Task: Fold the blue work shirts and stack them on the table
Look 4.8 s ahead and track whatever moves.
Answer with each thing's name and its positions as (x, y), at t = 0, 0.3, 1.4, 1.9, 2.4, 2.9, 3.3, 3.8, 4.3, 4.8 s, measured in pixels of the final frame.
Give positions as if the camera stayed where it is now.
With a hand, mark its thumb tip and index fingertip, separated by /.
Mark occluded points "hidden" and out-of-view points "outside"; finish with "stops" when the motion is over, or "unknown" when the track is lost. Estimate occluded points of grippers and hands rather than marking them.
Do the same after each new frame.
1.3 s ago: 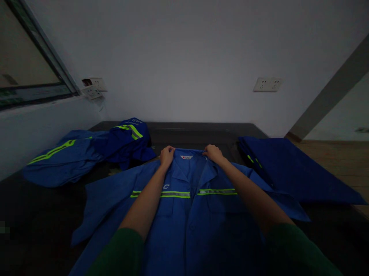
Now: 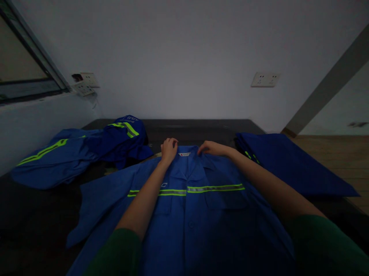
blue work shirt with neon stripes: (187, 213) (187, 213) (186, 219) (186, 222) (186, 222) (185, 220) (185, 219) (185, 213) stops
left hand: (177, 145)/(178, 144) (203, 167)/(197, 167) (182, 180)/(185, 170) (182, 179)/(184, 170) (181, 179)/(184, 170) (193, 191)/(195, 175) (184, 173)/(186, 164) (174, 160)/(173, 150) (173, 160)/(173, 150) (173, 159)/(177, 152)
right hand: (204, 152)/(198, 155) (201, 159)/(200, 159) (187, 182)/(185, 169) (188, 183)/(186, 182) (184, 184)/(182, 180) (200, 156)/(197, 151) (197, 157)/(196, 148) (195, 156)/(196, 148) (196, 155)/(196, 152) (200, 156)/(199, 150)

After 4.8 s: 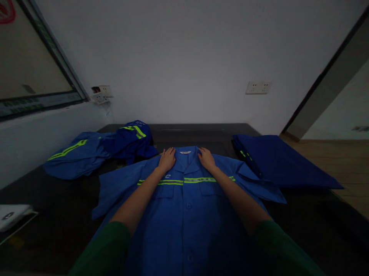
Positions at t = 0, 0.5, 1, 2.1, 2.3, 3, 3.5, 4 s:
left hand: (175, 157)/(178, 150) (197, 157)/(194, 150) (197, 157)/(193, 150) (198, 156)/(193, 149) (189, 151)/(188, 145) (176, 157)/(175, 150) (141, 155)/(142, 150) (121, 164)/(119, 163)
right hand: (199, 154)/(198, 149) (196, 148)/(194, 149) (199, 146)/(196, 149) (198, 146)/(198, 142) (199, 147)/(199, 141) (194, 156)/(195, 150) (218, 158)/(216, 151) (255, 156)/(254, 153)

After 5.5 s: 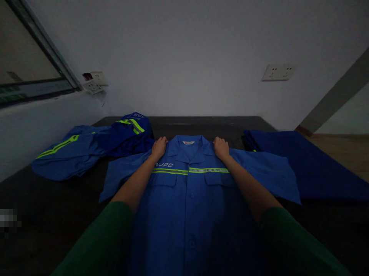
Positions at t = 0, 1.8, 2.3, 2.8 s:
blue work shirt with neon stripes: (189, 198) (188, 233) (196, 224) (195, 224)
left hand: (167, 141)/(167, 142) outside outside outside
right hand: (214, 142)/(215, 142) outside unknown

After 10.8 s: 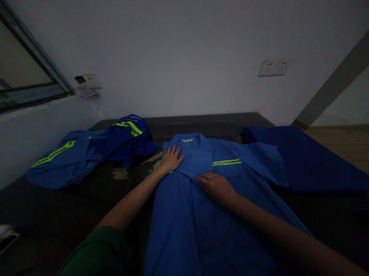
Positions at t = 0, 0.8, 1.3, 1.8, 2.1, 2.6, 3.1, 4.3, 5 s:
blue work shirt with neon stripes: (203, 199) (204, 196) (201, 193) (200, 195) (200, 195) (201, 197) (201, 202) (202, 207) (202, 209)
left hand: (184, 155)/(179, 148) (169, 142)/(170, 142) (170, 143)/(170, 144) (168, 143)/(167, 145) (166, 143)/(166, 143) (178, 154)/(176, 146) (178, 152)/(178, 146) (178, 166)/(182, 160) (181, 171)/(185, 170)
right hand: (204, 184)/(195, 179) (173, 218)/(166, 203) (151, 202)/(152, 202) (148, 208)/(145, 200) (153, 200)/(151, 200) (154, 203)/(153, 203) (207, 151)/(211, 149) (186, 181)/(181, 178) (188, 175)/(187, 177)

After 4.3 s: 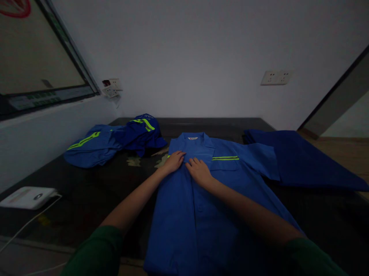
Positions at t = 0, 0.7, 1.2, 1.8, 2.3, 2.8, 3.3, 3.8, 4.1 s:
left hand: (183, 158)/(186, 154) (186, 160)/(189, 160) (188, 165)/(189, 165) (191, 167)/(192, 162) (185, 157)/(185, 152) (185, 148)/(181, 142) (185, 147)/(180, 141) (185, 144)/(184, 140) (194, 160)/(197, 155)
right hand: (189, 169)/(186, 166) (191, 164)/(191, 167) (193, 173)/(193, 170) (195, 166)/(193, 167) (191, 169)/(190, 168) (190, 168)/(187, 167) (187, 177)/(183, 168) (187, 179)/(185, 168) (229, 206)/(220, 194)

